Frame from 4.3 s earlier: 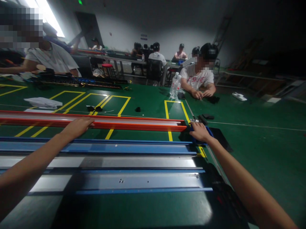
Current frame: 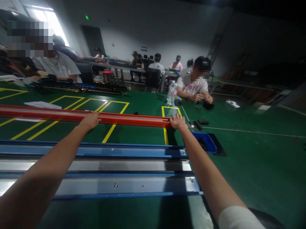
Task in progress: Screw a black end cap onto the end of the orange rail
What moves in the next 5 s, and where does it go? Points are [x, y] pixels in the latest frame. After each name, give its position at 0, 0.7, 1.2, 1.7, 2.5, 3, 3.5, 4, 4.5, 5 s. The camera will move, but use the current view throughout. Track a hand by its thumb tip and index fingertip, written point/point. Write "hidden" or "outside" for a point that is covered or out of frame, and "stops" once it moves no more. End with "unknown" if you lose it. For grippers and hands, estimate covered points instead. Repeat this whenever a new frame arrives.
blue rail: [92, 151] [90, 149] [86, 148] [84, 145] [83, 140] [82, 138] [81, 137] [80, 136] [80, 135] [83, 132]
left hand: [101, 119]/[101, 116] [88, 145]/[92, 143] [89, 144]/[91, 142] [91, 140]/[93, 138] [97, 135]/[98, 135] [97, 134]/[99, 133] [97, 133]/[99, 133] [98, 132]/[100, 132] [96, 131]/[100, 131] [101, 128]/[103, 129]
right hand: [170, 122]/[172, 117] [173, 146]/[171, 142] [170, 148]/[168, 141] [170, 146]/[168, 139] [170, 140]/[169, 133] [169, 137]/[167, 131] [169, 136]/[167, 130] [171, 136]/[168, 129] [171, 135]/[168, 128] [172, 134]/[168, 126]

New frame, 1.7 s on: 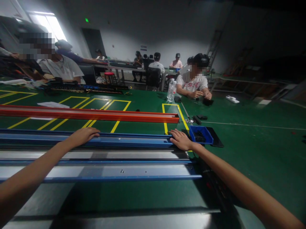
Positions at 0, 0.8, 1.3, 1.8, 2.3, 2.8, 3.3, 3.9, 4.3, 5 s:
blue rail: [92, 139] [91, 135] [90, 133] [89, 132] [88, 131] [88, 130] [91, 128] [92, 127] [93, 126] [94, 124]
left hand: [98, 134]/[100, 133] [103, 130]/[104, 131] [103, 129]/[104, 129] [103, 128]/[105, 129] [104, 128]/[106, 128] [102, 126]/[106, 127] [107, 124]/[108, 125] [107, 123]/[107, 123] [108, 121]/[108, 114] [109, 120]/[110, 115]
right hand: [170, 138]/[168, 133] [170, 134]/[169, 128] [169, 131]/[168, 126] [169, 130]/[167, 125] [171, 130]/[168, 124] [171, 129]/[168, 123] [172, 129]/[168, 121] [172, 128]/[168, 119] stops

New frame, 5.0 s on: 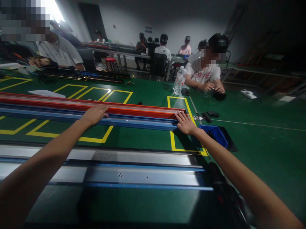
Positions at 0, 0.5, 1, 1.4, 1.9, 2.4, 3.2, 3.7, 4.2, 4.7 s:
blue rail: [90, 118] [92, 117] [93, 116] [94, 116] [93, 115] [91, 115] [80, 117] stops
black and silver rail: [97, 155] [97, 155] [97, 155] [97, 155] [97, 155] [97, 155] [83, 154] [82, 154] [81, 153] [86, 145]
right hand: [177, 123]/[175, 113] [178, 122]/[175, 112] [177, 120]/[174, 112] [177, 118]/[174, 111] [176, 118]/[174, 112] [176, 118]/[173, 109] [178, 149]/[175, 139] stops

